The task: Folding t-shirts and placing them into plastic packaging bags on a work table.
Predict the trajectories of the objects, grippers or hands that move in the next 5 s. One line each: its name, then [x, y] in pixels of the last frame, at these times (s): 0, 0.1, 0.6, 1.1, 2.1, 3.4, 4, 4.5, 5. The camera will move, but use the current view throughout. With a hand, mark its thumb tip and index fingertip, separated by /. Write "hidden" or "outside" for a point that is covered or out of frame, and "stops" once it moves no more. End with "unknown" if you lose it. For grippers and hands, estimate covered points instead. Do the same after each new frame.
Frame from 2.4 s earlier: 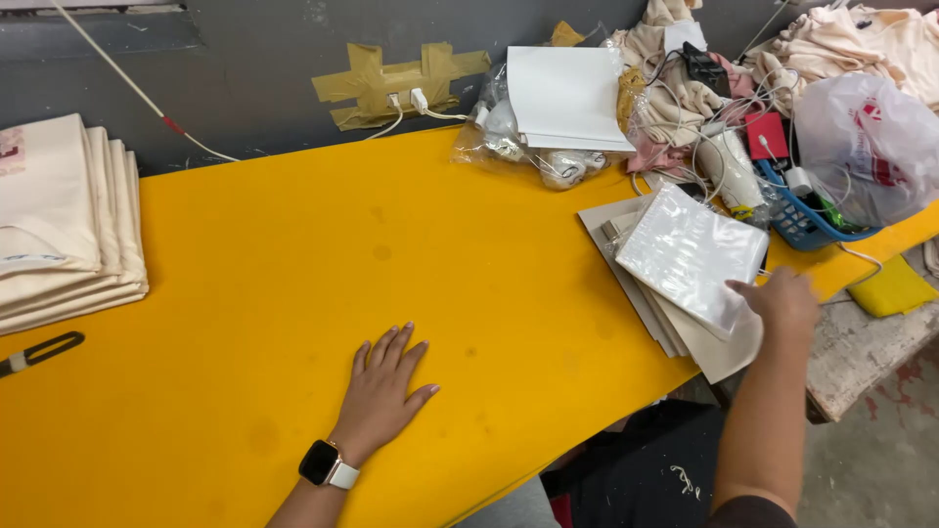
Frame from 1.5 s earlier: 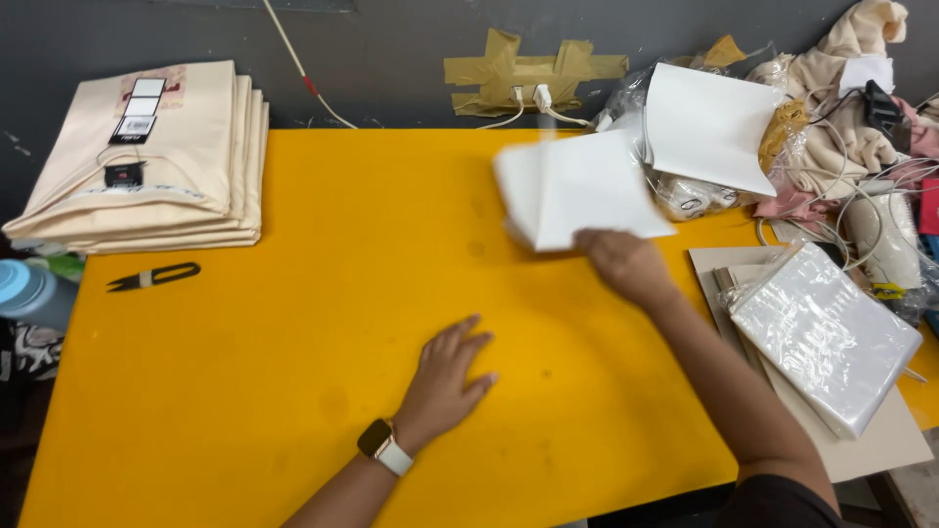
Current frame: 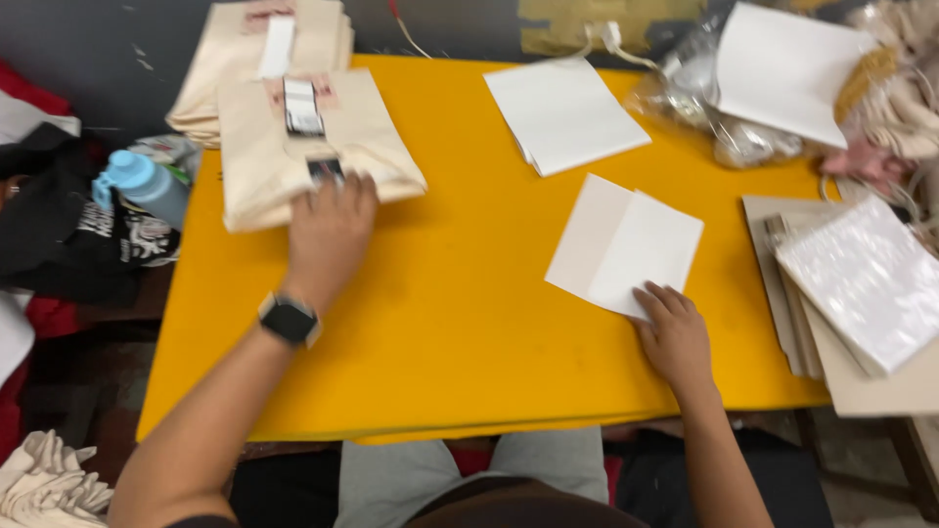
folded cream t-shirt with tags: [312, 147] [374, 223] [440, 294] [438, 293] [436, 292] [471, 350] [752, 392] [540, 310] [555, 313]
creased white paper sheet: [625, 246] [622, 250] [630, 292] [633, 265] [626, 272] [637, 264] [459, 291] [414, 280] [489, 287]
left hand: [356, 198]/[367, 182] [411, 285]/[424, 264] [474, 369]/[485, 347] [474, 376]/[484, 349] [356, 293]/[334, 277] [627, 340]/[627, 335] [365, 240]/[379, 253] [387, 247]/[397, 264] [527, 292]/[547, 284]
right hand: [635, 317]/[635, 291] [644, 320]/[634, 296] [684, 274]/[686, 267] [693, 271]/[699, 265] [679, 301]/[714, 267] [529, 401]/[530, 380] [786, 423]/[772, 412] [595, 327]/[592, 310] [598, 338]/[635, 307]

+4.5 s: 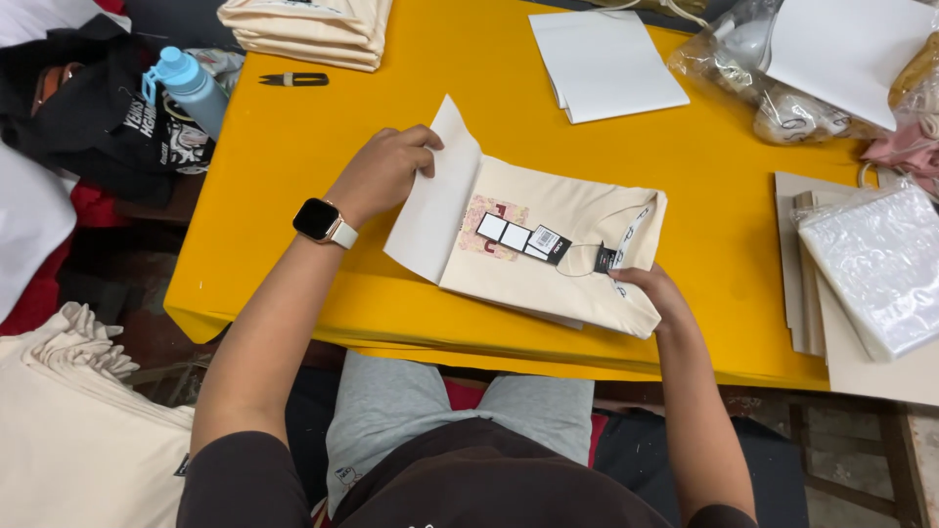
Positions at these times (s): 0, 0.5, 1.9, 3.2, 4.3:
creased white paper sheet: [437, 198] [508, 218] [444, 177] [513, 209] [514, 216]
left hand: [416, 161]/[423, 179] [544, 228]/[565, 222] [428, 231]/[428, 225] [491, 268]/[527, 243] [500, 283]/[533, 271]
right hand: [605, 270]/[605, 257] [606, 281]/[649, 258] [608, 255]/[616, 231] [554, 223]/[572, 192] [536, 245]/[523, 220]

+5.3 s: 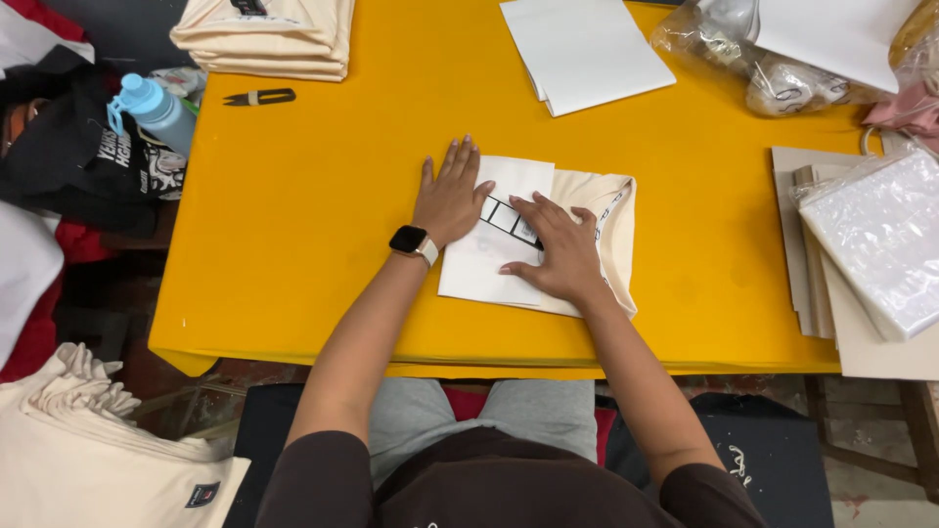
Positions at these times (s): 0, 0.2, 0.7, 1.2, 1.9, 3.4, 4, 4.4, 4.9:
stack of clear plastic bags: [880, 242] [880, 242] [880, 242] [880, 242] [880, 242] [927, 234] [902, 238] [918, 225] outside
left hand: [493, 180]/[477, 150] [482, 176]/[472, 150] [448, 303]/[453, 271] [486, 185]/[483, 156] [530, 242]/[528, 202] stops
right hand: [495, 275]/[510, 202] [496, 276]/[511, 202] [497, 278]/[509, 207] [500, 278]/[512, 211] [635, 205]/[631, 192] [837, 281]/outside [916, 264]/[917, 274] [874, 261]/[895, 257] outside

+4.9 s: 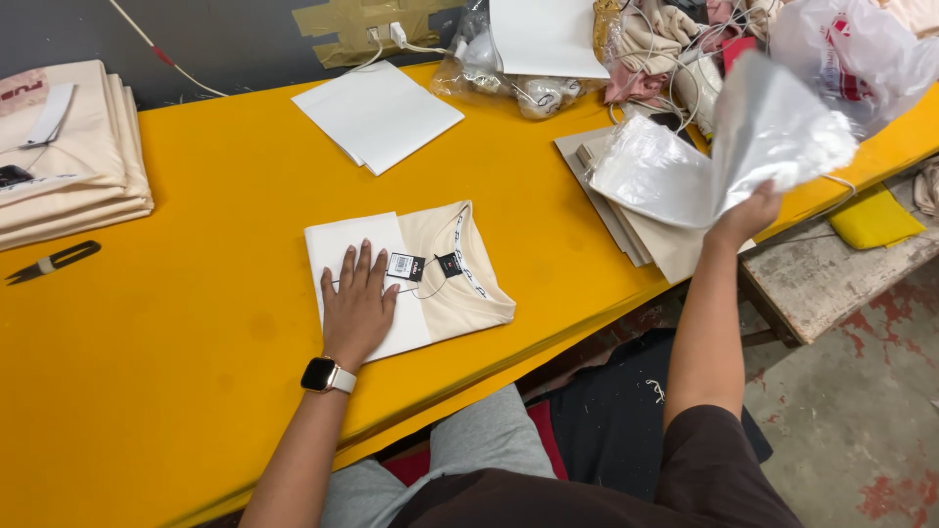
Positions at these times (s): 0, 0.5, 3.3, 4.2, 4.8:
stack of clear plastic bags: [726, 154] [766, 163] [557, 195] stops
single clear plastic bag: hidden hidden [322, 217] [174, 316] [145, 305]
left hand: [395, 286]/[383, 252] [397, 286]/[386, 252] [273, 256]/[274, 249] [313, 338]/[266, 314] [229, 301]/[223, 288]
right hand: [772, 182]/[757, 185] [862, 139]/[849, 183] unknown

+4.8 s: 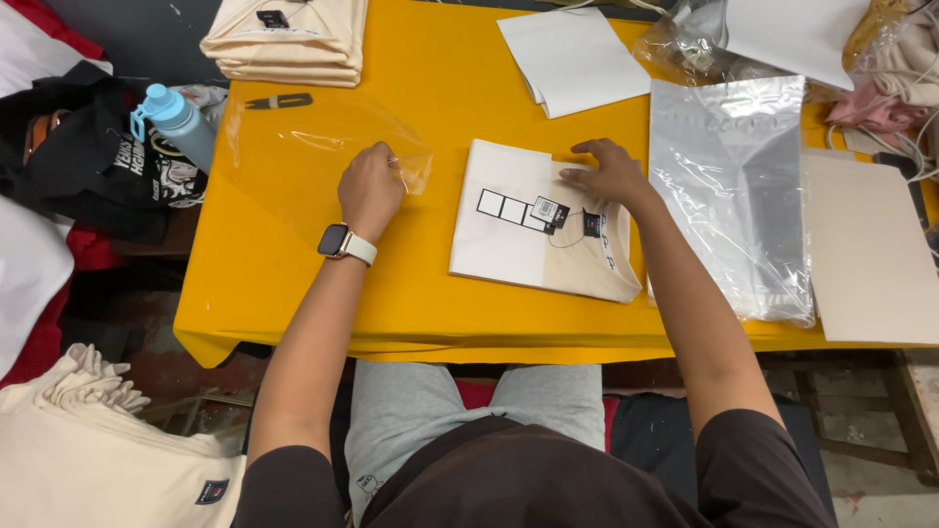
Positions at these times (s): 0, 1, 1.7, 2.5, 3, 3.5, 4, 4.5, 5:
folded cream t-shirt with tags: [543, 221] [543, 221] [543, 221] [542, 225] [543, 233] [523, 232] [527, 233] [515, 234] [515, 228]
creased white paper sheet: [502, 213] [502, 213] [502, 213] [503, 212] [506, 223] [481, 218] [487, 222] [478, 218] [479, 210]
single clear plastic bag: [330, 158] [362, 154] [283, 194] [314, 182] [341, 154] [371, 155] [384, 155] [364, 170] [370, 173]
left hand: [390, 182]/[390, 168] [422, 142]/[409, 133] [258, 231]/[243, 228] [362, 213]/[359, 220] [428, 142]/[435, 140] [465, 185]/[487, 165] [483, 189]/[515, 165] [396, 245]/[403, 246] [416, 257]/[421, 248]
right hand: [565, 169]/[572, 149] [448, 178]/[453, 148] [522, 125]/[525, 122] [545, 172]/[549, 164] [544, 182]/[543, 171] [523, 180]/[522, 149] [523, 182]/[514, 153] [526, 181]/[522, 157] [535, 175]/[533, 153]

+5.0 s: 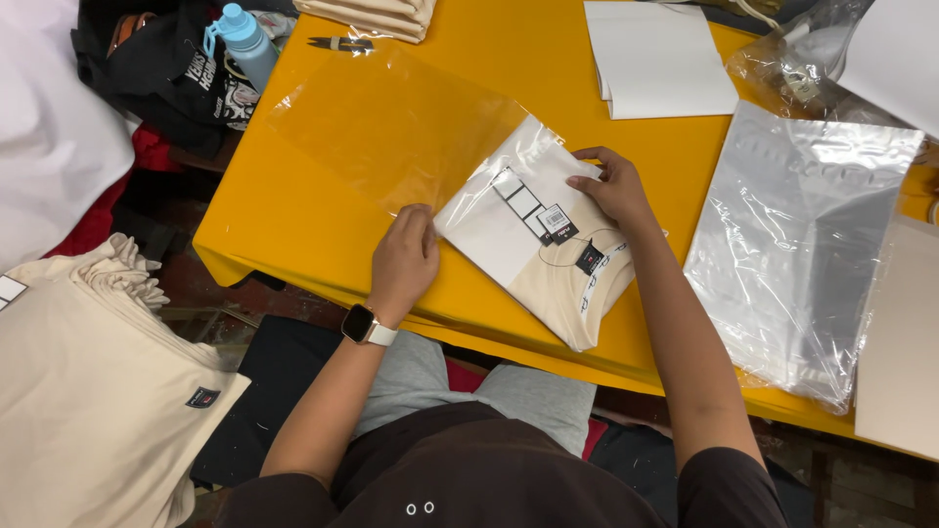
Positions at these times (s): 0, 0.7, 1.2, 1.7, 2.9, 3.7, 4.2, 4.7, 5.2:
folded cream t-shirt with tags: [540, 230] [528, 236] [536, 234] [552, 287] [513, 249] [516, 243] [529, 243] [532, 247] [531, 238]
creased white paper sheet: [508, 202] [494, 204] [507, 195] [516, 264] [486, 215] [487, 203] [503, 195] [523, 203] [519, 194]
single clear plastic bag: [403, 139] [410, 148] [388, 142] [383, 134] [454, 154] [449, 160] [482, 153] [508, 161] [506, 159]
left hand: [427, 236]/[434, 228] [524, 206]/[495, 161] [496, 232]/[515, 177] [451, 182]/[456, 174] [404, 235]/[407, 238] [507, 274]/[513, 269] [557, 221]/[574, 196] [461, 190]/[418, 178] [474, 209]/[455, 190]
right hand: [576, 179]/[581, 156] [555, 184]/[561, 158] [568, 189]/[595, 143] [579, 236]/[589, 180] [554, 200]/[554, 177] [570, 201]/[587, 160] [601, 188]/[595, 175] [597, 249]/[619, 231] [581, 190]/[599, 180]

